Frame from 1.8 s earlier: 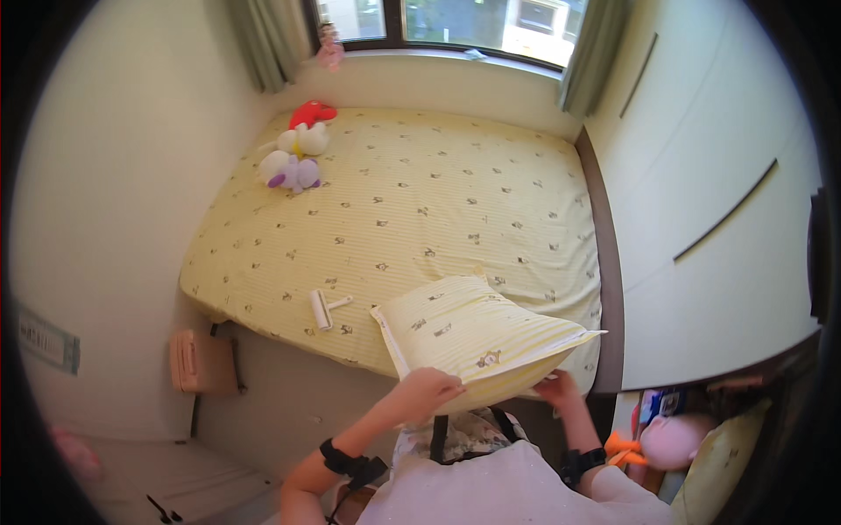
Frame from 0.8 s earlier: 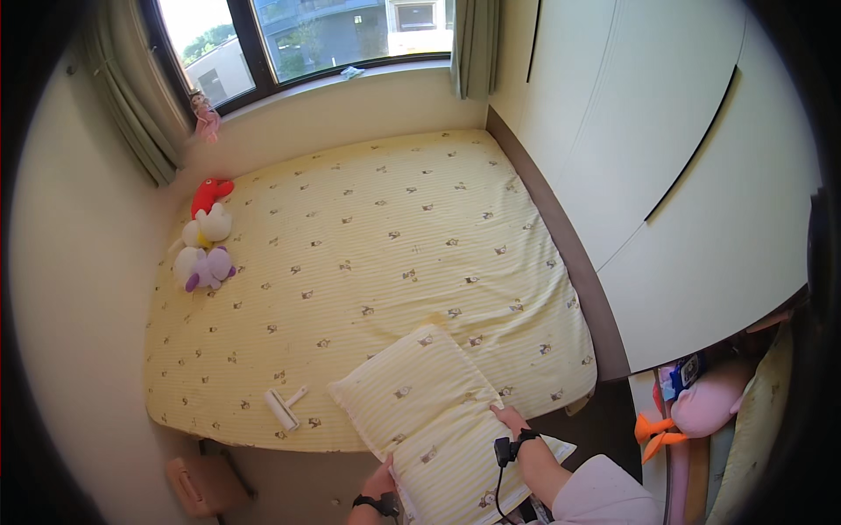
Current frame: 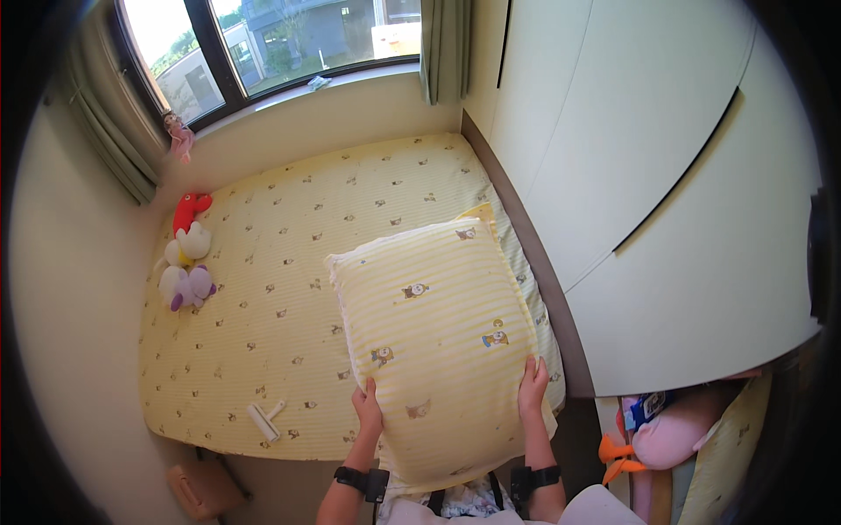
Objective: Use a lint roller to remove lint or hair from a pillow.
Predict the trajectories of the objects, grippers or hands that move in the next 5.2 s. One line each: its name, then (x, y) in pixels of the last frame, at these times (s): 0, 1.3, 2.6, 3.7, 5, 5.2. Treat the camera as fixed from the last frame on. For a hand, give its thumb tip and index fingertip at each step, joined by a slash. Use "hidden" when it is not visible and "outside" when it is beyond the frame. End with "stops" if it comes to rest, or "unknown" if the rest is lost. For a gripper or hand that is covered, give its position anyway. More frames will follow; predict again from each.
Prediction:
yellow striped pillow: (440, 344) (444, 184) (456, 192) (455, 180) stops
left hand: (370, 378)/(376, 379) (410, 353)/(396, 337) (412, 368)/(409, 345) (349, 489)/(355, 492) (584, 498)/(574, 500) (614, 464)/(606, 468)
right hand: (531, 356)/(527, 357) (480, 284)/(474, 289) (490, 237)/(486, 241) (474, 378)/(469, 379) outside outside

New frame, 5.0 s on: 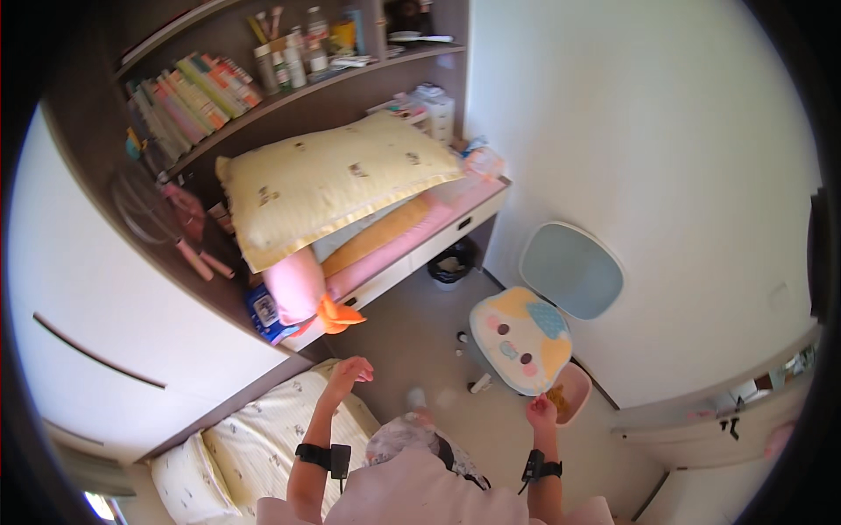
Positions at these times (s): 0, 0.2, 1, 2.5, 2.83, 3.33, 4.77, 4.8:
yellow striped pillow: (335, 181) (335, 181) (335, 181) (333, 164) (351, 164) (406, 241) (406, 469) (406, 468)
left hand: (363, 364)/(369, 370) (320, 353)/(329, 356) (281, 333)/(275, 318) (273, 222)/(262, 219) (294, 222)/(287, 212) (318, 284)/(322, 263) (352, 467)/(361, 464) (348, 469)/(356, 466)
right hand: (542, 397)/(542, 394) (497, 362)/(495, 358) (500, 216)/(498, 212) (459, 89)/(461, 101) (526, 110)/(525, 123) (608, 253)/(602, 280) (373, 393)/(374, 392) (363, 401)/(364, 401)

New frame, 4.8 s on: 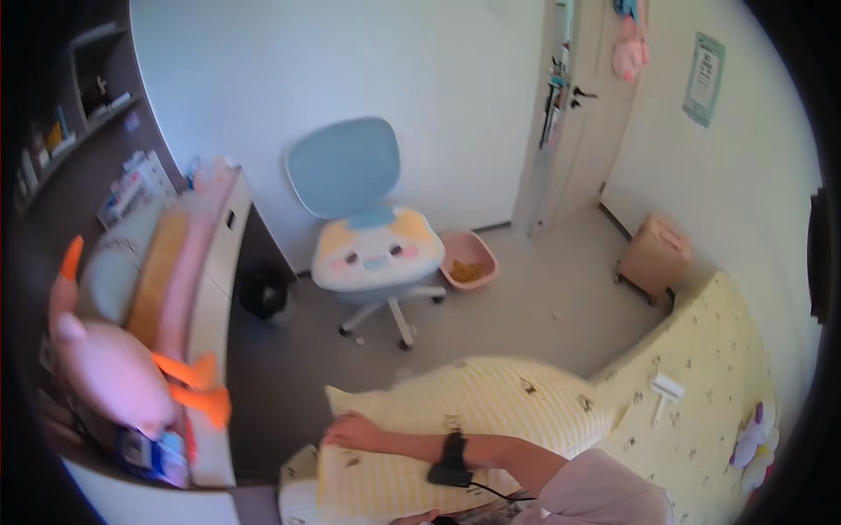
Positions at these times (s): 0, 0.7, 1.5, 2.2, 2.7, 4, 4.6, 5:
yellow striped pillow: (460, 427) (459, 436) (464, 424) (458, 440) (447, 433) (453, 436) (451, 468) (442, 473)
white lint roller: (666, 390) (666, 390) (693, 352) (589, 436) (383, 482) (636, 389) (560, 441) (444, 457)
left hand: (438, 508)/(439, 497) (397, 513)/(396, 508) (402, 506)/(398, 500) (501, 485)/(505, 497) (499, 486)/(493, 499) (496, 492)/(484, 510) outside outside
right hand: (329, 443)/(330, 441) (498, 393)/(499, 376) (676, 369)/(678, 371) (609, 413)/(615, 419) (406, 480)/(421, 476) (654, 372)/(656, 377) (579, 404)/(586, 399) (461, 431)/(471, 419)

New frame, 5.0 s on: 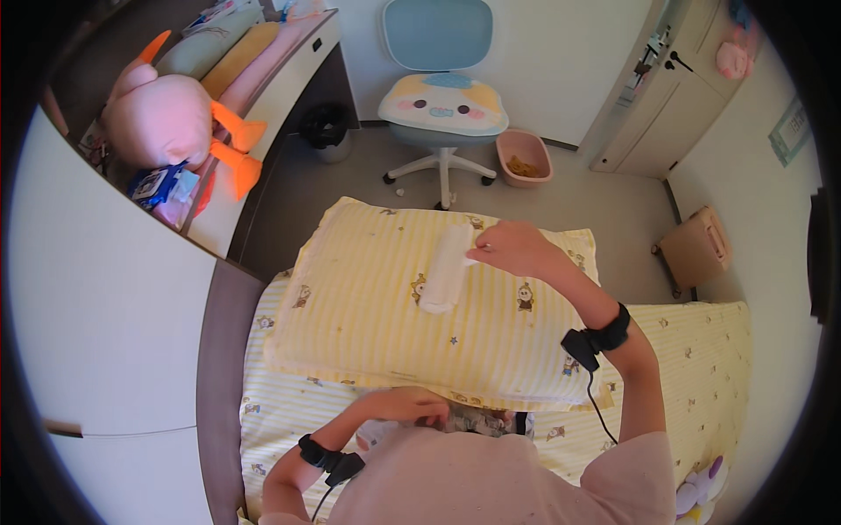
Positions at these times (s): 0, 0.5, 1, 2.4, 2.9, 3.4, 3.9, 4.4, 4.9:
yellow striped pillow: (434, 304) (440, 305) (446, 303) (445, 305) (452, 304) (447, 304) stops
white lint roller: (448, 268) (333, 255) (530, 276) (351, 244) (334, 249) (376, 237) (525, 246) (605, 300) (597, 315)
left hand: (447, 405)/(431, 424) (283, 355)/(274, 344) (286, 353)/(293, 358) (296, 358)/(299, 353) (300, 360)/(302, 355) (295, 358)/(301, 365) (292, 354)/(296, 351) (290, 356)/(292, 351) (284, 350)/(292, 339)
right hand: (474, 255)/(487, 254) (348, 251)/(367, 251) (559, 273)/(563, 286) (370, 235)/(374, 236) (347, 237)/(363, 244) (396, 227)/(412, 238) (548, 241)/(554, 253) (624, 287)/(631, 300) (618, 297)/(629, 313)

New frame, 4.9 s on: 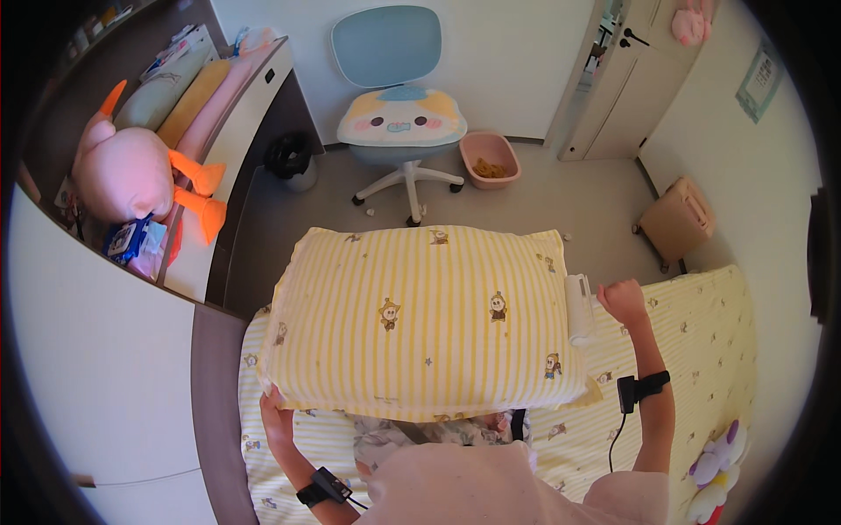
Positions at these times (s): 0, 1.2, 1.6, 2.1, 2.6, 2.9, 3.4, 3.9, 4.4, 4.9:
yellow striped pillow: (423, 322) (405, 328) (405, 324) (406, 323) (413, 324) (421, 323) (429, 325) (435, 318) stops
white lint roller: (581, 308) (337, 298) (289, 361) (305, 362) (406, 347) (480, 345) (563, 360) (588, 377) (576, 411) (595, 414)
left hand: (272, 386)/(279, 374) (278, 399)/(284, 387) (297, 418)/(299, 404) (302, 423)/(302, 407) (291, 413)/(292, 394) (280, 403)/(284, 388) (275, 393)/(282, 381) (274, 374)/(279, 363) (266, 338)/(270, 330) (268, 345)/(271, 338)
right hand: (600, 287)/(614, 301) (350, 273)/(374, 274) (297, 334)/(323, 330) (319, 338)/(342, 340) (434, 328)/(452, 334) (513, 333)/(523, 343) (586, 352)/(581, 359) (608, 377)/(610, 392) (596, 413)/(593, 429) (618, 415)/(615, 433)

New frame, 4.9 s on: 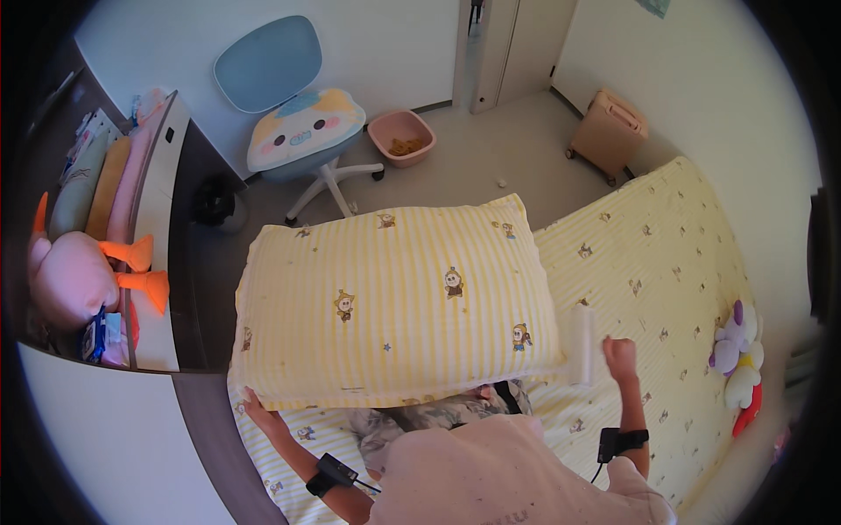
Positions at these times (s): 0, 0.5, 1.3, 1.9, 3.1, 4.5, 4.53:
yellow striped pillow: (392, 304) (378, 308) (367, 313) (392, 306) stops
white lint roller: (583, 344) (414, 343) (270, 383) (566, 323) (332, 313) (258, 357) (259, 351)
left hand: (247, 390)/(249, 382) (251, 394)/(253, 384) (254, 410)/(257, 389) (263, 401)/(269, 385) (277, 407)/(279, 397) (283, 414)/(283, 405) (283, 413)/(283, 404)
right hand: (607, 337)/(611, 355) (439, 326)/(455, 333) (284, 363)/(313, 364) (586, 314)/(589, 324) (349, 295)/(378, 299) (267, 340)/(285, 339) (270, 336)/(289, 335)

